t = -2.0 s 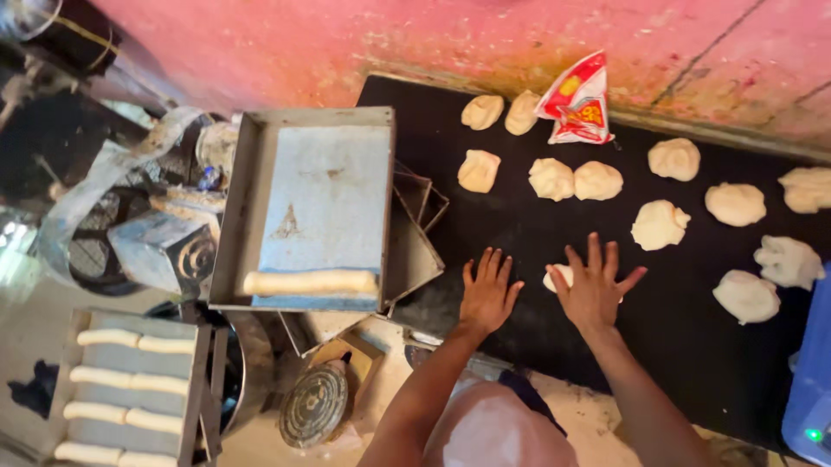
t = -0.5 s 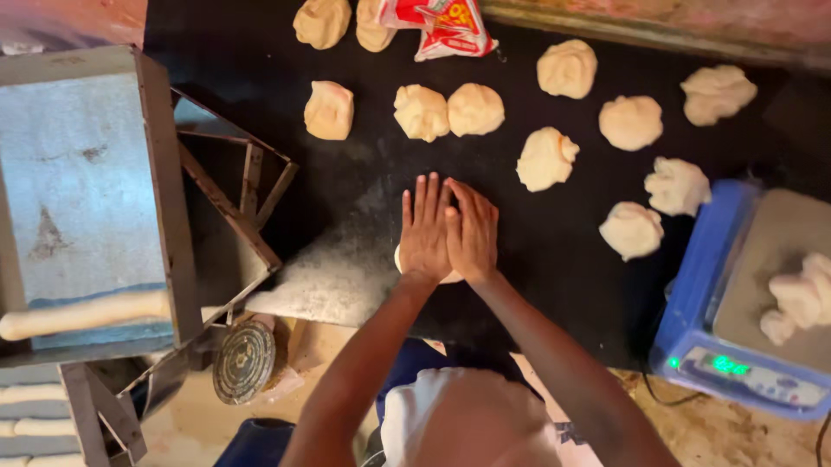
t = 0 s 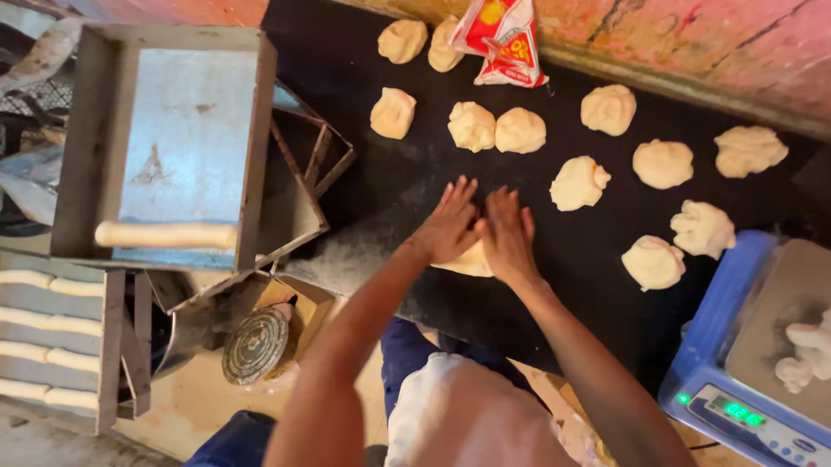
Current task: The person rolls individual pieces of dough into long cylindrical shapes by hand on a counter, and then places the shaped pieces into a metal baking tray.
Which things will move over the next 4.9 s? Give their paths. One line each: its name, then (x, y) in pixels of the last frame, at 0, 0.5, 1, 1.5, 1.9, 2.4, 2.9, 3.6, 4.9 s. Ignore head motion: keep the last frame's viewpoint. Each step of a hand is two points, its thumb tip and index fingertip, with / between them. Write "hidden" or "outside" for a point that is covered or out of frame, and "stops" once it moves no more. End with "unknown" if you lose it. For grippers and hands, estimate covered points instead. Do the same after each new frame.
pale dough piece: (470, 258) (468, 244) (472, 241) (473, 269) (477, 216) (467, 209) (466, 214) (462, 230) hidden
left hand: (481, 229)/(474, 211) (475, 309)/(463, 226) (473, 214)/(461, 164) (474, 263)/(464, 231) (479, 164)/(466, 130) (463, 150)/(443, 118) (461, 155)/(441, 127) (394, 227)/(372, 204) (482, 195)/(480, 158)
right hand: (479, 222)/(492, 192) (441, 274)/(472, 219) (495, 214)/(499, 185) (473, 258)/(483, 229) (480, 167)/(491, 133) (466, 163)/(476, 127) (466, 167)/(477, 134) (534, 227)/(545, 216) (470, 192)/(493, 154)

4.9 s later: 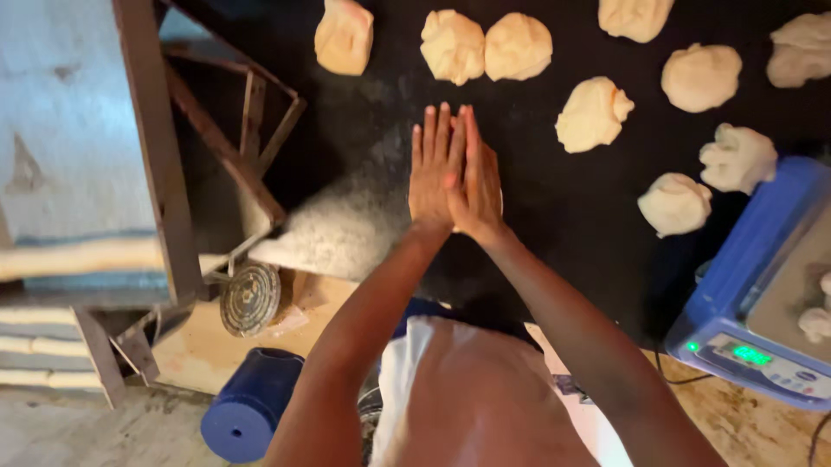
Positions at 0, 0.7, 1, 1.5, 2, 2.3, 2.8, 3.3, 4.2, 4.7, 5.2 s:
pale dough piece: hidden (426, 222) (438, 231) (456, 215) (447, 213) (452, 209) (454, 205) (452, 223) (456, 229) (449, 175) (452, 190)
left hand: (463, 162)/(458, 114) (315, 211)/(267, 184) (347, 261)/(330, 233) (465, 169)/(459, 121) (473, 166)/(468, 113) (434, 136)/(425, 95) (471, 150)/(457, 106) (437, 272)/(454, 239) (457, 258)/(453, 220) (466, 214)/(449, 143) (439, 234)/(429, 199)
right hand: (447, 178)/(474, 114) (407, 166)/(452, 111) (492, 159)/(545, 82) (455, 153)/(469, 106) (468, 158)/(481, 113) (528, 121)/(506, 85) (465, 142)/(479, 101) (439, 294)/(467, 239) (449, 291)/(477, 230) (421, 214)/(462, 146) (481, 148)/(510, 88)

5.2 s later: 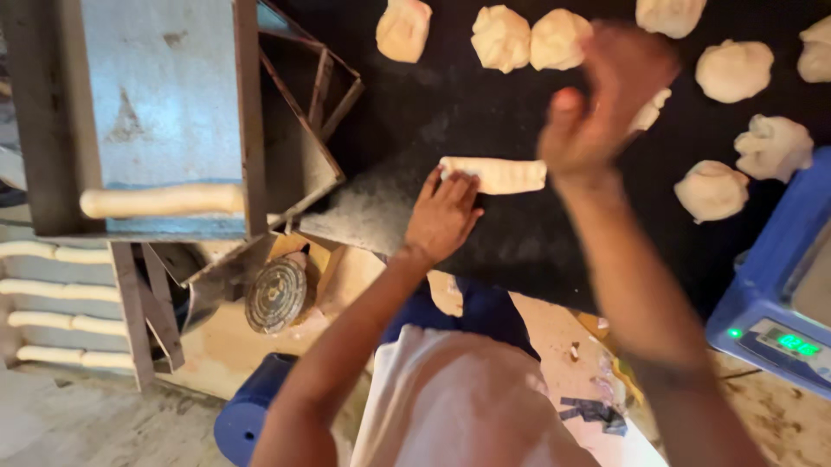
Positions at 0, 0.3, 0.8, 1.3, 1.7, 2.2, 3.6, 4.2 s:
pale dough piece: (493, 175) (489, 180) (483, 188) (484, 182) (487, 182) (484, 184) (487, 151) (480, 161)
left hand: (480, 214)/(473, 180) (481, 223)/(474, 182) (483, 224)/(472, 199) (495, 151)/(484, 112) (492, 197)/(498, 155) (489, 208)/(497, 165) (487, 185)/(476, 140) (453, 166)/(419, 150)
right hand: (539, 115)/(568, 62) (516, 112)/(541, 76) (481, 135)/(505, 90) (474, 165)/(497, 115) (466, 217)/(511, 154) (459, 246)/(500, 183) (473, 188)/(518, 119) (493, 169)/(516, 135)

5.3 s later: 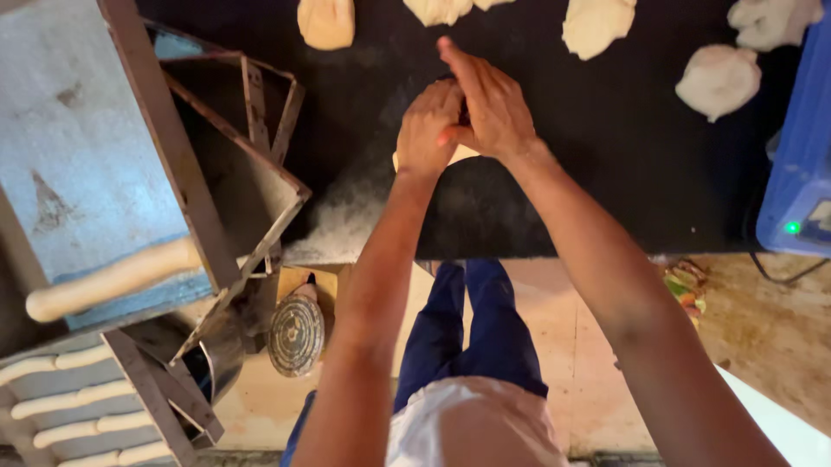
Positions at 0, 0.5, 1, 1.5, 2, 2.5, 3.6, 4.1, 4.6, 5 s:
pale dough piece: (454, 152) (460, 182) (459, 186) (451, 114) (452, 137) (458, 164) (440, 109) (426, 100) (443, 148) (424, 103)
left hand: (461, 117)/(458, 105) (477, 184)/(482, 149) (476, 212)/(459, 156) (465, 155)/(420, 87) (483, 190)/(438, 124) (492, 239)/(456, 169) (491, 172)/(424, 92) (445, 106)/(377, 59) (480, 216)/(417, 156) (439, 147)/(384, 77)
right hand: (437, 148)/(448, 51) (439, 231)/(451, 150) (454, 231)/(483, 153) (430, 122)/(435, 64) (441, 188)/(450, 115) (457, 235)/(469, 159) (449, 141)/(437, 76) (418, 98)/(404, 55) (447, 200)/(430, 163) (433, 124)/(422, 68)

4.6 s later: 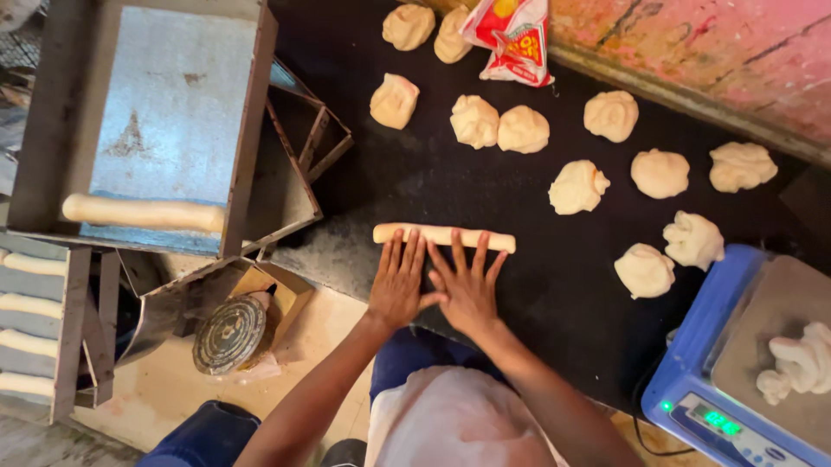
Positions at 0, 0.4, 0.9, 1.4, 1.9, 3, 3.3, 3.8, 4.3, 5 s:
pale dough piece: (444, 236) (445, 200) (444, 233) (454, 239) (154, 146) (171, 147) stops
pale dough piece with pink tinge: (393, 101) (393, 101) (393, 101) (393, 101) (393, 101) (482, 206) (470, 206) (575, 180) (484, 213) (460, 252)
left hand: (451, 300)/(422, 234) (442, 234)/(424, 170) (395, 235)/(374, 206) (408, 240)/(398, 225) (80, 147)/(50, 112) (313, 466)/(356, 415) (423, 464)/(449, 431) (397, 213)/(389, 193) (401, 233)/(388, 207) (400, 232)/(388, 206)
right hand: (430, 276)/(430, 243) (444, 216)/(453, 175) (501, 249)/(505, 225) (482, 245)/(479, 228) (196, 167)/(183, 144) (457, 227)/(474, 208) (460, 223)/(467, 198) (546, 212)/(563, 183) (467, 196)/(484, 188) (452, 257)/(462, 230)

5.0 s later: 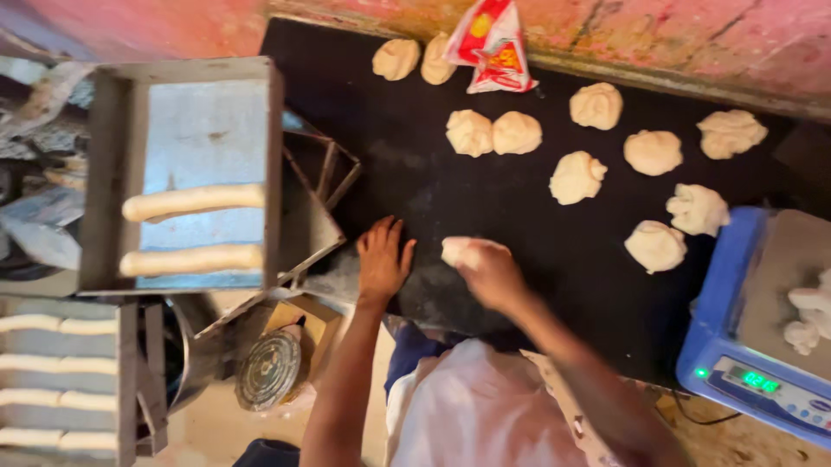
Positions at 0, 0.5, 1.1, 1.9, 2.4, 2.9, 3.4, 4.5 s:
pale dough piece with pink tinge: (470, 253) (467, 250) (472, 229) (465, 260) (477, 246) (465, 256) (467, 261) (467, 274)
left hand: (412, 243)/(398, 221) (413, 243)/(401, 221) (414, 243)/(404, 221) (413, 248)/(404, 225) (451, 208)/(451, 171) (486, 217)/(481, 185) (468, 321)/(468, 269) (474, 270)/(465, 235)
right hand: (464, 258)/(469, 233) (451, 261)/(463, 245) (466, 229)/(479, 203) (437, 279)/(449, 255) (464, 190)/(492, 162) (486, 205)/(502, 180) (467, 319)/(483, 267) (463, 286)/(479, 248)

